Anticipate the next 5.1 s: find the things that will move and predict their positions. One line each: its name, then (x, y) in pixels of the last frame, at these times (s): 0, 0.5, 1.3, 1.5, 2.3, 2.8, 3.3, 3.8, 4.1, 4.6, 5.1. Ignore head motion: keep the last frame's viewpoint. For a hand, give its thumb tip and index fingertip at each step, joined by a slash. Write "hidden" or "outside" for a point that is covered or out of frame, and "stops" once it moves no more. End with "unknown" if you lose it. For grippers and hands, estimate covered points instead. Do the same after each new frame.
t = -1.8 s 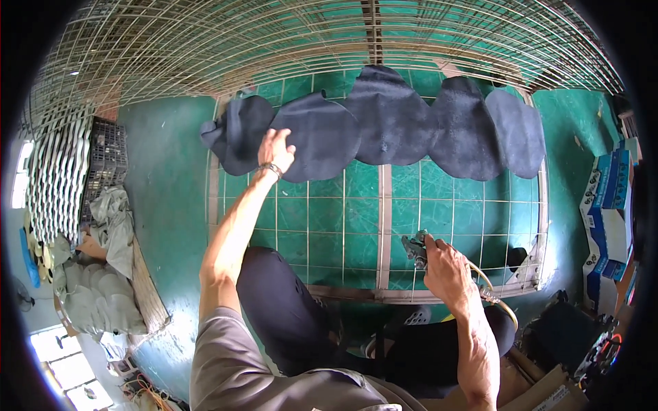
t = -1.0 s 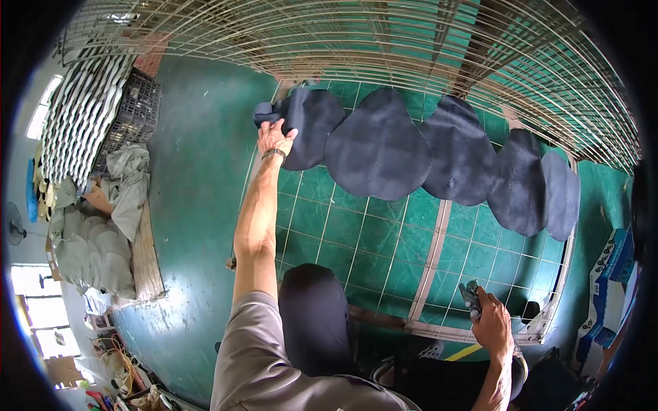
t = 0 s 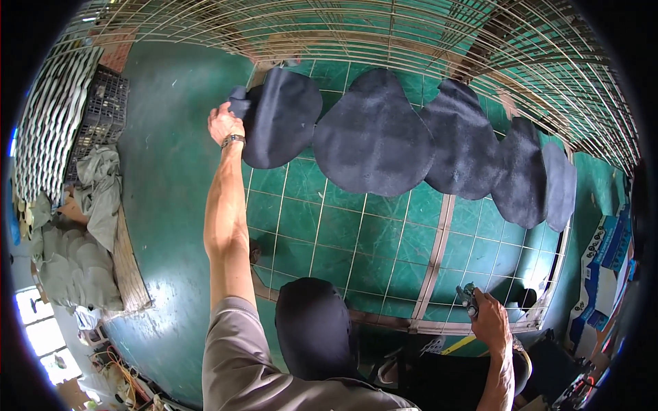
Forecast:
black saddle cover: (279, 118) (263, 116) (263, 116) (263, 116) (263, 116) hidden hidden hidden hidden hidden hidden
black saddle cover: (373, 136) (373, 136) (392, 135) (408, 138) hidden hidden hidden hidden hidden hidden hidden
left hand: (231, 115)/(229, 104) (342, 136)/(343, 112) (341, 130)/(359, 105) (350, 132)/(365, 120) (277, 352)/(294, 341) outside/(421, 403) outside outside outside outside outside

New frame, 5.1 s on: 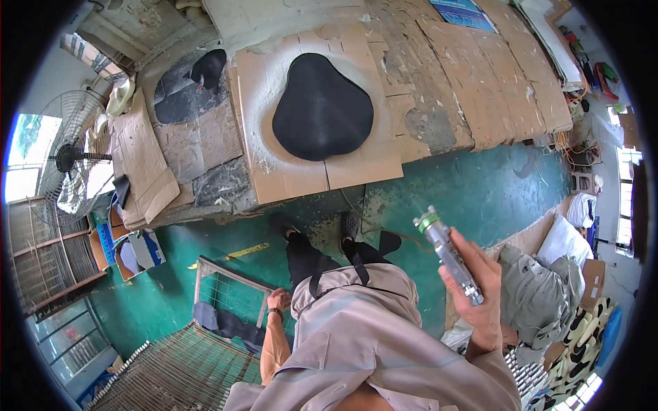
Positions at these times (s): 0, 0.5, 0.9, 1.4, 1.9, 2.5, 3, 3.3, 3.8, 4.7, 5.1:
metal spray gun: (448, 256) (442, 276) (433, 217) (460, 229) (469, 244) (471, 264) (466, 283) (477, 281) (458, 272) (363, 306) (291, 356)
black saddle cover: (322, 110) (322, 110) (322, 110) (322, 110) (322, 110) (322, 110) (322, 110) (327, 109) (341, 72) (242, 320) (280, 368)
left hand: (282, 292)/(281, 286) (280, 277)/(279, 271) (283, 287)/(280, 280) (280, 275)/(278, 268) (280, 269)/(279, 262) (279, 252)/(278, 246) (292, 152)/(285, 147) (301, 142)/(295, 138) (300, 66)/(305, 60) (248, 332)/(239, 323) (293, 369)/(290, 365)
right hand: (446, 269)/(454, 232) (444, 291)/(445, 249) (430, 232)/(436, 191) (458, 243)/(467, 203) (465, 254)/(476, 215) (468, 282)/(470, 244) (466, 294)/(472, 262) (472, 290)/(482, 262) (453, 282)/(464, 255) (365, 308)/(346, 290) (300, 361)/(282, 351)

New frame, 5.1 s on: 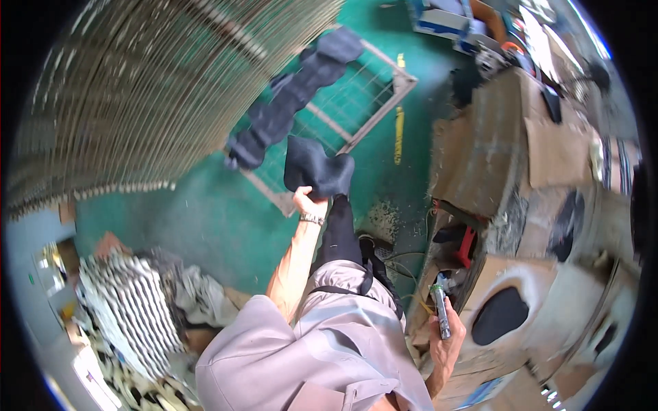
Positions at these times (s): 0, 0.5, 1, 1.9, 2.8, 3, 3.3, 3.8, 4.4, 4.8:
metal spray gun: (441, 308) (382, 226) (384, 209) (454, 321) (455, 401) (458, 406) (446, 399) (441, 391) (452, 398) (461, 404)
black saddle cover: (317, 169) (245, 179) (261, 184) (308, 192) hidden hidden hidden hidden hidden hidden
black saddle cover: (500, 315) (500, 315) (500, 315) (500, 315) (500, 315) (500, 315) (500, 315) (499, 314) (506, 325) (507, 332)
left hand: (309, 186)/(310, 178) (242, 191)/(241, 184) (279, 200)/(284, 202) (356, 182)/(356, 179) (440, 203)/(439, 198) (459, 251)/(459, 245) (495, 287)/(494, 274) (497, 286)/(493, 270) (503, 291)/(496, 273) (509, 295)/(496, 285)
right hand: (435, 318)/(447, 299) (379, 235)/(384, 215) (378, 216)/(386, 206) (445, 331)/(462, 320) (450, 400)/(462, 402) (454, 403)/(464, 406) (442, 399)/(452, 399) (438, 391)/(445, 391) (447, 397)/(458, 399) (459, 402)/(466, 404)

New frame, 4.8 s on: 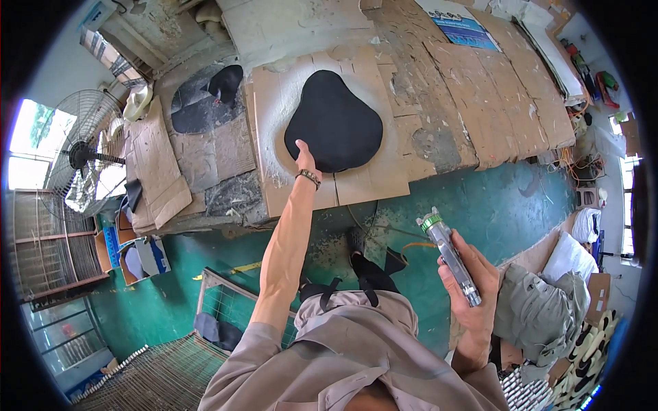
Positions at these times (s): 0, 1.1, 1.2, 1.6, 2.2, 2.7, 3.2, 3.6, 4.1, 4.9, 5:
metal spray gun: (449, 257) (462, 296) (446, 303) (432, 251) (449, 271) (435, 272) (443, 284) (436, 292) (460, 289) (459, 261) (459, 261)
left hand: (296, 138)/(303, 150) (267, 306)/(272, 310) (279, 298)/(279, 302) (264, 261)/(270, 265) (278, 285)/(278, 293) (271, 263)/(274, 268) (276, 277)/(280, 283) (284, 227)/(286, 227) (298, 159)/(291, 152) (304, 148)/(301, 151) (307, 148)/(304, 150)
right hand: (444, 266)/(453, 233) (458, 307)/(470, 273) (444, 314)/(452, 279) (425, 266)/(433, 229) (444, 282)/(454, 249) (425, 286)/(437, 248) (439, 297)/(447, 263) (435, 301)/(445, 266) (457, 299)/(467, 267) (451, 271)/(462, 239) (451, 271)/(463, 239)

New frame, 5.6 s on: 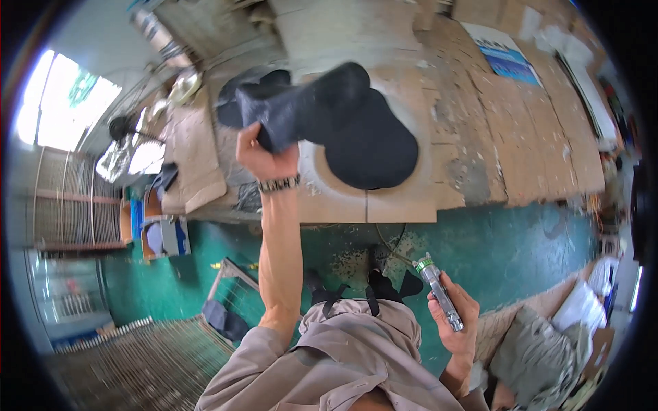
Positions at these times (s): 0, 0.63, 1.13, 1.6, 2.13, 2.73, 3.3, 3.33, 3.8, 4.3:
metal spray gun: (439, 292) (337, 307) (279, 335) (295, 319) (301, 314) (304, 314) (302, 314) (302, 313) (304, 311) (303, 320)
black saddle cover: (300, 107) (256, 327) (266, 356) (300, 338) (303, 335) (303, 335) (303, 335) (303, 335) (308, 339) (309, 340)
left hand: (256, 127)/(263, 105) (266, 332)/(263, 324) (277, 364)/(275, 362) (313, 342)/(320, 338) (326, 348)/(322, 356) (328, 349)/(324, 358) (317, 342)/(314, 348) (317, 340)/(314, 346) (321, 343)/(320, 346) (328, 327)/(327, 328)
right hand: (432, 301)/(443, 273) (342, 317)/(330, 300) (283, 341)/(278, 328) (297, 323)/(294, 314) (301, 318)/(300, 310) (302, 317)/(302, 310) (302, 316)/(299, 310) (302, 316)/(299, 309) (304, 313)/(301, 307) (303, 322)/(298, 316)

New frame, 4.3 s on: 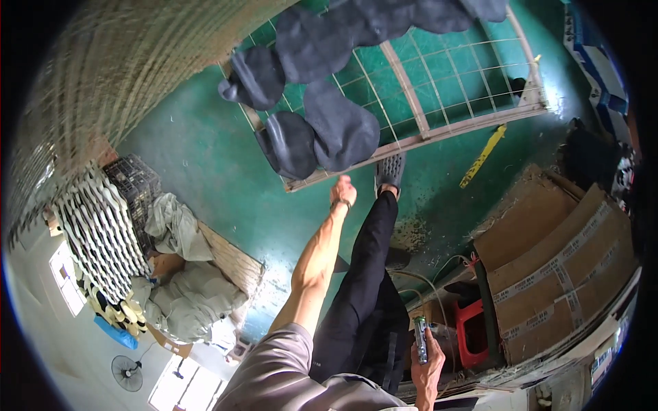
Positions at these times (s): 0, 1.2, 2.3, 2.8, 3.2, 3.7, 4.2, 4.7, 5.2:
metal spray gun: (422, 339) outside outside outside outside outside outside outside outside
left hand: (355, 186)/(354, 179) (478, 306)/(481, 298) (461, 326)/(465, 316) (442, 316)/(443, 311) (452, 315)/(453, 305) (451, 327)/(455, 317) (445, 319)/(447, 310) (454, 353)/(457, 347) (464, 391)/(470, 390)
right hand: (419, 348)/(432, 329) outside outside outside outside outside outside outside outside

